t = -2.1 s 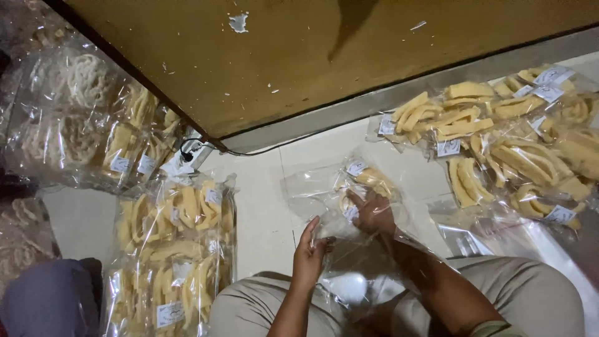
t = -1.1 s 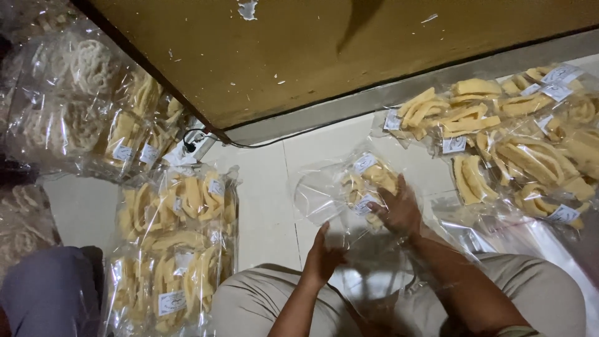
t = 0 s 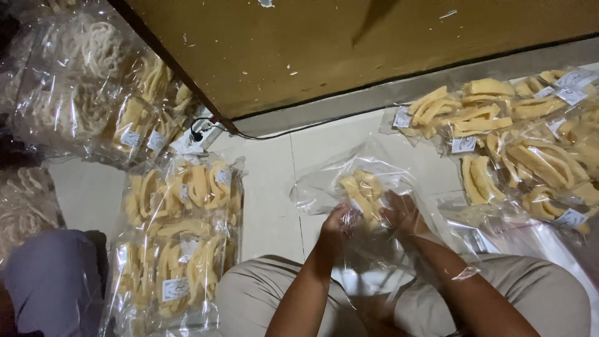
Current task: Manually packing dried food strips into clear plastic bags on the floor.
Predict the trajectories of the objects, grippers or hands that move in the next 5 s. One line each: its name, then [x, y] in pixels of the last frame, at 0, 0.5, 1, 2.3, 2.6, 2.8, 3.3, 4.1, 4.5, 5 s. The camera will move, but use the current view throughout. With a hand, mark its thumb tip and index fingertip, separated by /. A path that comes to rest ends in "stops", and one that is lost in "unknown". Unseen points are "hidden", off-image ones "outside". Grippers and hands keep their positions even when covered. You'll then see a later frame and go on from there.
large clear plastic bag: [370, 220] [368, 218] [364, 216] [363, 222] [358, 219] [359, 221] [361, 227] [363, 231] [366, 226] [368, 221]
labelled packet of yellow strips: [363, 197] [369, 189] [393, 167] [392, 169] [389, 174] [394, 172] [394, 179] stops
left hand: [347, 207]/[346, 206] [350, 206]/[350, 199] [339, 222]/[341, 223] [329, 231]/[321, 211] [326, 225]/[314, 209] [322, 226]/[311, 209] [322, 222]/[313, 207] [318, 217]/[314, 206] [309, 216]/[297, 202] [337, 286]/[336, 261]
right hand: [376, 212]/[386, 192] [367, 216]/[384, 189] [390, 191]/[400, 170] [389, 183]/[380, 170] [379, 205]/[367, 189] [390, 209]/[379, 191] [412, 278]/[395, 254] [403, 327]/[395, 317] outside [549, 183]/[590, 157]

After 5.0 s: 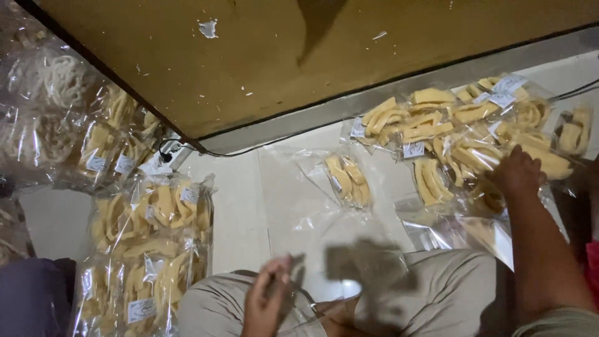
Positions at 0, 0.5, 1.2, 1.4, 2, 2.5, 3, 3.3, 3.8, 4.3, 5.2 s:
packet of long curved yellow strips: [482, 157] [410, 226] [348, 291] [350, 290] [361, 308] [330, 273] [318, 265] [338, 278] [338, 249] [357, 281] [370, 269]
packet of flat yellow strips: [431, 182] [431, 182] [431, 182] [431, 182] [431, 182] [421, 170] [416, 168] [399, 221] [380, 272] [408, 224] [388, 267]
left hand: [284, 282]/[285, 260] [350, 300]/[332, 252] [315, 300]/[316, 258] [312, 305]/[306, 257] [335, 322]/[337, 292] [312, 294]/[308, 268] [302, 289]/[303, 265] [318, 292]/[328, 273] [317, 267]/[320, 258] [325, 291]/[330, 275] [358, 308]/[345, 280]
right hand: [487, 174]/[518, 148] [421, 236]/[431, 223] [374, 286]/[366, 259] [375, 289]/[370, 263] [371, 277]/[352, 259] [411, 193]/[431, 173] [425, 184]/[433, 161] [427, 234]/[412, 208] [427, 275]/[387, 250] [436, 220]/[433, 207] [381, 291]/[376, 272]

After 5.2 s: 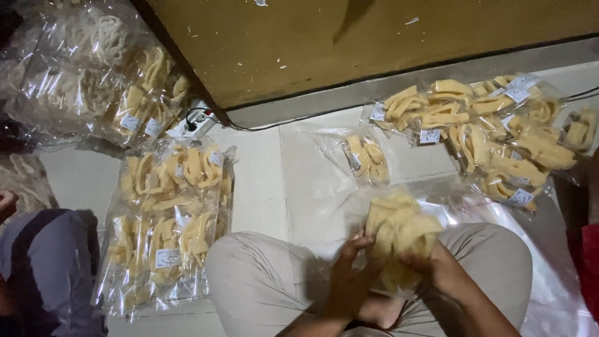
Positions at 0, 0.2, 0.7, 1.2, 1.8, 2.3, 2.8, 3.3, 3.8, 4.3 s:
packet of long curved yellow strips: [393, 239] [399, 234] [474, 224] [456, 253] [367, 259] [368, 250] [363, 225] [338, 197] [343, 200] [347, 188]
packet of flat yellow strips: [414, 234] [418, 234] [497, 231] [475, 277] [378, 269] [379, 255] [367, 233] [342, 190] [350, 187] [355, 177]
left hand: [383, 270]/[372, 245] [391, 282]/[369, 242] [352, 262]/[359, 235] [346, 235]/[349, 224] [346, 222]/[349, 213] [349, 212]/[348, 206] [364, 229]/[363, 221] [362, 241]/[364, 229] [325, 236]/[315, 203] [312, 237]/[299, 208]
right hand: [405, 256]/[399, 242] [405, 257]/[398, 242] [481, 255]/[468, 224] [432, 308]/[420, 282] [365, 284]/[372, 243] [381, 274]/[389, 237] [363, 243]/[365, 218] [338, 205]/[348, 184] [340, 202]/[360, 175] [344, 186]/[366, 167]

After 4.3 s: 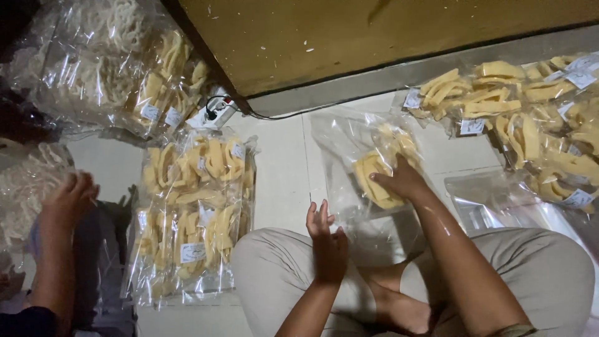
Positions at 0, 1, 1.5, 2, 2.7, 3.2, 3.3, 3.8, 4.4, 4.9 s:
large clear plastic bag: [370, 192] [369, 191] [369, 192] [368, 193] [368, 201] [368, 208] [370, 209] [376, 208] [379, 210] [380, 212]
packet of long curved yellow strips: [376, 180] [361, 172] [362, 158] [361, 152] [350, 148] [356, 145] stops
packet of flat yellow strips: [386, 168] [371, 158] [373, 148] [375, 145] [367, 135] [373, 137] stops
left hand: [341, 235]/[327, 204] [363, 289]/[373, 279] unknown
right hand: [374, 178]/[397, 157] [359, 183]/[384, 161] [353, 182]/[371, 148] [365, 165]/[373, 160] [348, 189]/[355, 160] [382, 194]/[390, 177] [395, 188]/[402, 168] [420, 174]/[423, 161] [411, 190]/[426, 171] [394, 184]/[413, 174]

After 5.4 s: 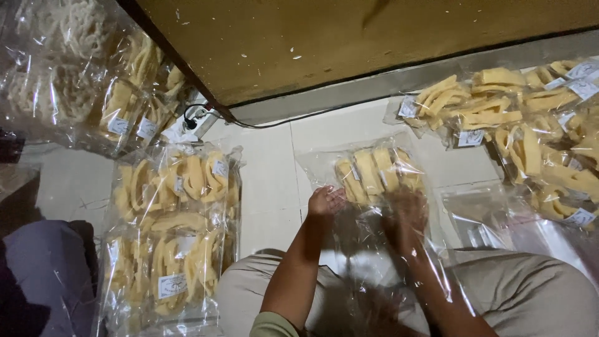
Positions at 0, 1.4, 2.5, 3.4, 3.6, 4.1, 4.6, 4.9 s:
large clear plastic bag: [373, 229] [372, 222] [364, 217] [362, 219] [361, 220] [364, 222] [367, 228] [366, 229]
left hand: [329, 186]/[331, 187] [324, 175]/[335, 186] [317, 182]/[318, 190] [312, 180]/[313, 185] stops
right hand: [389, 205]/[395, 189] [364, 206]/[372, 195] [336, 186]/[343, 173] [360, 193]/[358, 182] [356, 200]/[346, 188] [383, 209]/[383, 185] [394, 234]/[397, 199] [403, 228]/[410, 209]

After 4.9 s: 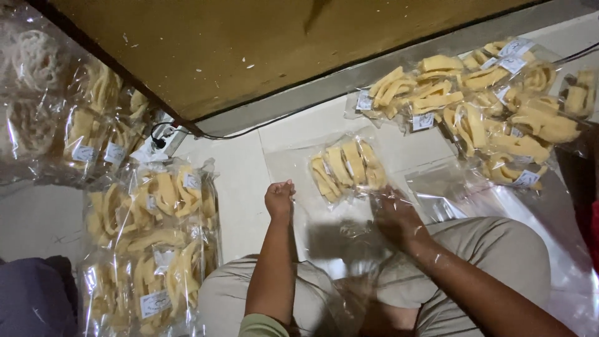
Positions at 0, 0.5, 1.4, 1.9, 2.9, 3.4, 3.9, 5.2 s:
packet of curled yellow strips: [512, 173] [512, 173] [512, 173] [496, 169] [426, 290] [415, 269] [426, 278] [435, 236]
left hand: [290, 183]/[288, 186] [291, 180]/[293, 187] [273, 185]/[262, 182] [273, 219]/[274, 211] [399, 294]/[405, 277] [416, 318]/[396, 263] [426, 318]/[402, 272] [384, 273]/[376, 261]
right hand: [375, 214]/[379, 195] [335, 229]/[331, 206] [459, 249]/[437, 240] [484, 177]/[486, 140] [471, 290]/[414, 223] [432, 240]/[413, 217] [440, 245]/[431, 228] [497, 185]/[497, 189]

